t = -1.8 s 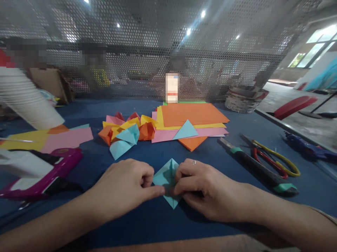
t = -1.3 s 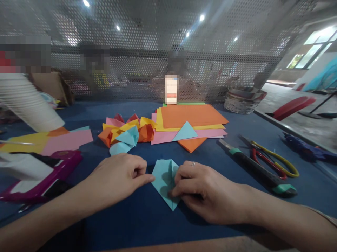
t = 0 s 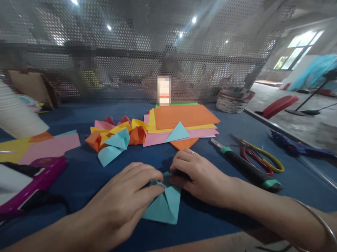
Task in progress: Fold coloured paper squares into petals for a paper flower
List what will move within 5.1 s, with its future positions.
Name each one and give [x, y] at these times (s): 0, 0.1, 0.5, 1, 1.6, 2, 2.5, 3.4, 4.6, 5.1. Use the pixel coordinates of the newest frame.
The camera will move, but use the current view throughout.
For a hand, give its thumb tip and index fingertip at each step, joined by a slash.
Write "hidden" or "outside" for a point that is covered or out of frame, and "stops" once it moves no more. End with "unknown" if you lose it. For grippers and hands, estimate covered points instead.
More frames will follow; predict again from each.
light blue folded paper petal: [165, 202] [167, 205] [163, 179] [163, 180] [163, 181] [161, 180] [158, 173] [160, 181] [162, 183] [161, 184]
left hand: [147, 191]/[169, 192] [148, 194]/[169, 195] [162, 209]/[175, 211] [160, 212]/[171, 215] [161, 215]/[168, 214] [163, 215]/[170, 213] [163, 209]/[169, 210] [161, 210]/[164, 214] [159, 212]/[156, 228] [158, 214]/[157, 229]
right hand: [173, 177]/[172, 177] [174, 177]/[174, 178] [177, 168]/[177, 169] [169, 196]/[174, 172] [182, 179]/[174, 164] [176, 177]/[173, 170] [171, 167]/[167, 171] [167, 199]/[167, 174] [172, 196]/[168, 169] [184, 183]/[169, 170]

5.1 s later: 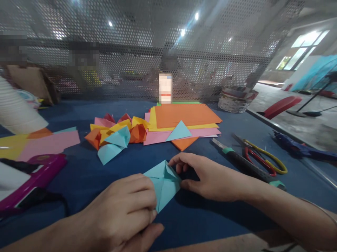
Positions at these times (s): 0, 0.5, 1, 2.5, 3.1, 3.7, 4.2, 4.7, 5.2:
light blue folded paper petal: [162, 184] [163, 187] [157, 156] [152, 152] [155, 155] [156, 145] [158, 141] [155, 145] [155, 144]
left hand: [159, 215]/[158, 231] [151, 163]/[157, 156] [152, 146]/[154, 145] [148, 146]/[150, 143] [143, 150]/[141, 136] [154, 161]/[156, 145] [153, 160]/[145, 159] [144, 158]/[146, 154] [146, 156]/[147, 146]
right hand: [186, 183]/[171, 169] [180, 172]/[178, 173] [160, 147]/[164, 136] [160, 151]/[171, 159] [161, 153]/[172, 160] [161, 145]/[169, 155] [165, 141]/[173, 151] [159, 149]/[165, 155] [159, 147]/[163, 151]

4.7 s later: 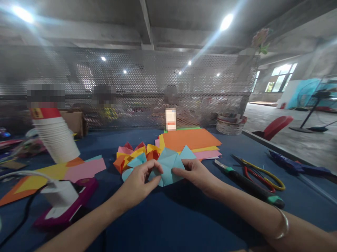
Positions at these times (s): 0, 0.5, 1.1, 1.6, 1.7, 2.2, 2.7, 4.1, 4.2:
light blue folded paper petal: [168, 167] [168, 165] [170, 167] [171, 167] [171, 168] [170, 170] [170, 172] [169, 184] [167, 180]
left hand: [161, 177]/[162, 174] [163, 174]/[162, 167] [162, 171]/[160, 158] [161, 172]/[165, 165] [161, 171]/[165, 164] [162, 172]/[164, 162] [161, 172]/[166, 164] [161, 176]/[169, 173] [160, 174]/[165, 172]
right hand: [172, 169]/[176, 174] [172, 167]/[175, 171] [169, 171]/[173, 174] [170, 173]/[174, 176] [170, 171]/[174, 177] [170, 174]/[174, 179] [169, 172]/[173, 178] [174, 183]/[178, 189] [172, 178]/[173, 183]

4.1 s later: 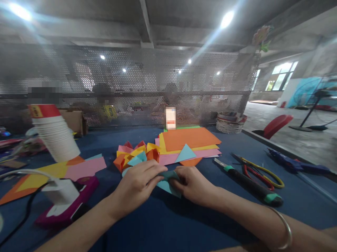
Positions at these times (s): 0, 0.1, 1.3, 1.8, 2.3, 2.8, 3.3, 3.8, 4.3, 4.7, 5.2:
light blue folded paper petal: [169, 182] [167, 178] [161, 180] [161, 180] [158, 177] [163, 183] [160, 180] [157, 176] [157, 177] [158, 175] [158, 173]
left hand: [161, 174]/[169, 171] [160, 172]/[165, 170] [157, 172]/[166, 165] [162, 174]/[164, 173] [157, 177]/[162, 173] [164, 178]/[167, 177] [161, 173]/[164, 169] [164, 169]/[164, 168] [165, 171]/[162, 171] [170, 177]/[167, 175] [173, 184]/[174, 173]
right hand: [174, 181]/[178, 187] [172, 177]/[173, 181] [175, 182]/[174, 184] [174, 176]/[174, 180] [173, 178]/[173, 185] [175, 177]/[169, 179] [172, 178]/[173, 184] [171, 181]/[166, 181] [167, 188]/[166, 192] [169, 186]/[167, 190] [169, 184]/[167, 187]

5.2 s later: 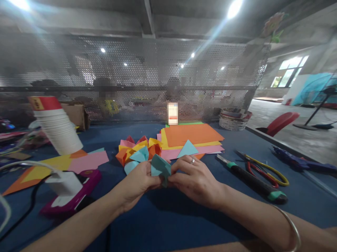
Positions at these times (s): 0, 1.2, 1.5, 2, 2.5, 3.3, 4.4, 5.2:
light blue folded paper petal: [161, 169] [159, 173] [160, 175] [163, 176] [168, 175] [165, 172] [169, 169] [169, 171]
left hand: [176, 179]/[177, 169] [171, 178]/[170, 176] [171, 181]/[168, 181] [171, 183]/[171, 187] [171, 180]/[168, 189] [165, 172]/[160, 186] [169, 174]/[160, 183] [171, 174]/[166, 184]
right hand: [172, 179]/[169, 183] [173, 179]/[170, 183] [172, 177]/[171, 181] [173, 177]/[170, 172] [175, 176]/[173, 176] [170, 177]/[174, 179] [175, 170]/[175, 172] [173, 172]/[173, 174]

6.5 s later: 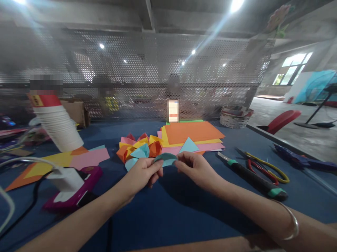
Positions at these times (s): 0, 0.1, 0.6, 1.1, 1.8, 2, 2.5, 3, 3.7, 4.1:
light blue folded paper petal: [166, 159] [166, 158] [166, 170] [162, 172] [139, 158] [141, 157] [136, 156] stops
left hand: [166, 160]/[161, 176] [167, 159]/[162, 176] [170, 166]/[171, 168] [167, 169]/[169, 171] [142, 146]/[141, 141] [142, 145]/[143, 138] [162, 163]/[168, 161] [162, 166]/[167, 166] stops
right hand: [175, 162]/[175, 167] [173, 163]/[176, 170] [174, 171]/[179, 178] [175, 173]/[179, 182] [180, 158]/[179, 163] [193, 145]/[189, 145] [189, 152]/[189, 147] [192, 152]/[191, 146] [184, 155]/[182, 148] [185, 154]/[185, 150]

